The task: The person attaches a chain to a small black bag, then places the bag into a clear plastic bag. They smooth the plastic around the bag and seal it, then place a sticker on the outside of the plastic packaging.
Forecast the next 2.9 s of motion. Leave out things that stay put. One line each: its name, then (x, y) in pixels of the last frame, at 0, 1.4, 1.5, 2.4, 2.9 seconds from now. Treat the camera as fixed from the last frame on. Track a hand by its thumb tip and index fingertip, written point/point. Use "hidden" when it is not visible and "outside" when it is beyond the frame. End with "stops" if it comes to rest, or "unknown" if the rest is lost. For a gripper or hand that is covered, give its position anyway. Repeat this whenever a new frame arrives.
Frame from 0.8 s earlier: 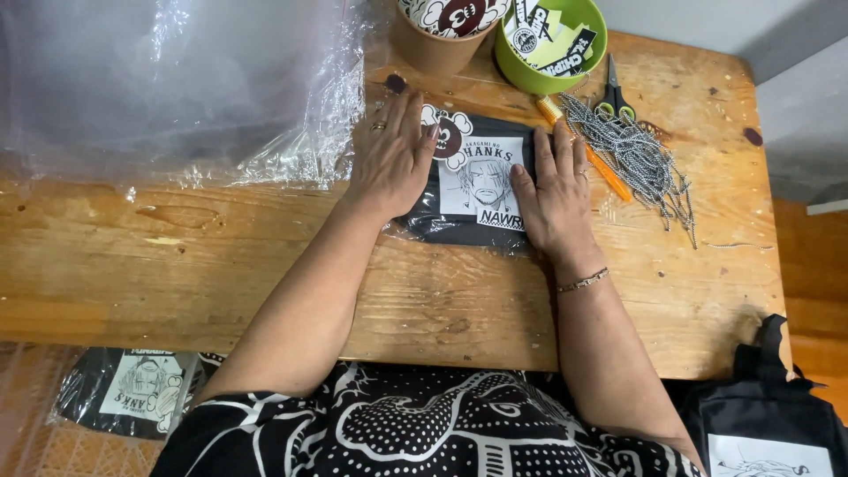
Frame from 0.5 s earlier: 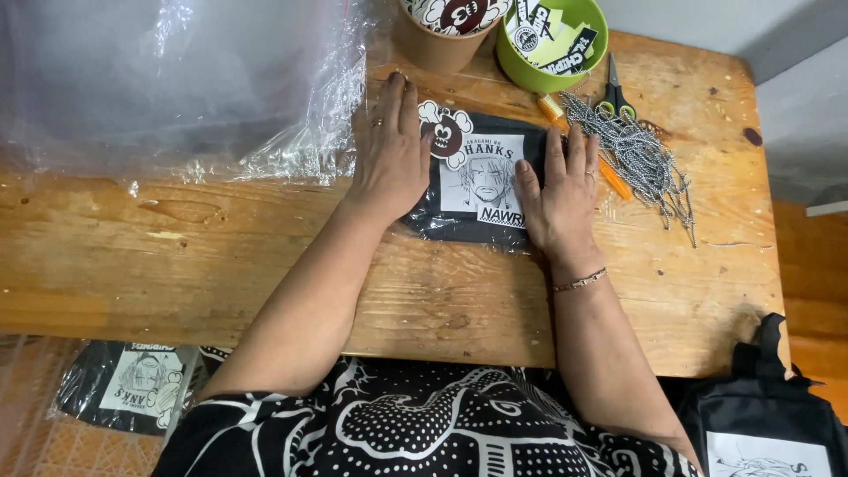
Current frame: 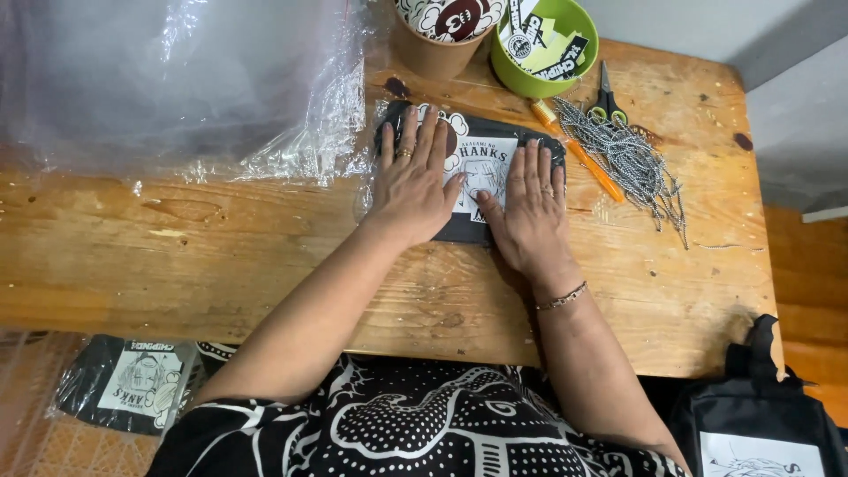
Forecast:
black printed pouch in clear plastic wrap with stickers: (470, 176) (469, 177) (471, 176) (472, 206) (481, 233)
left hand: (464, 173)/(443, 126) (406, 163)/(379, 159) (405, 159)/(379, 159) (420, 152)/(413, 163) (428, 163)/(426, 171)
right hand: (478, 187)/(518, 150) (546, 184)/(566, 170) (548, 182)/(567, 168) (533, 173)/(548, 141) (504, 197)/(499, 177)

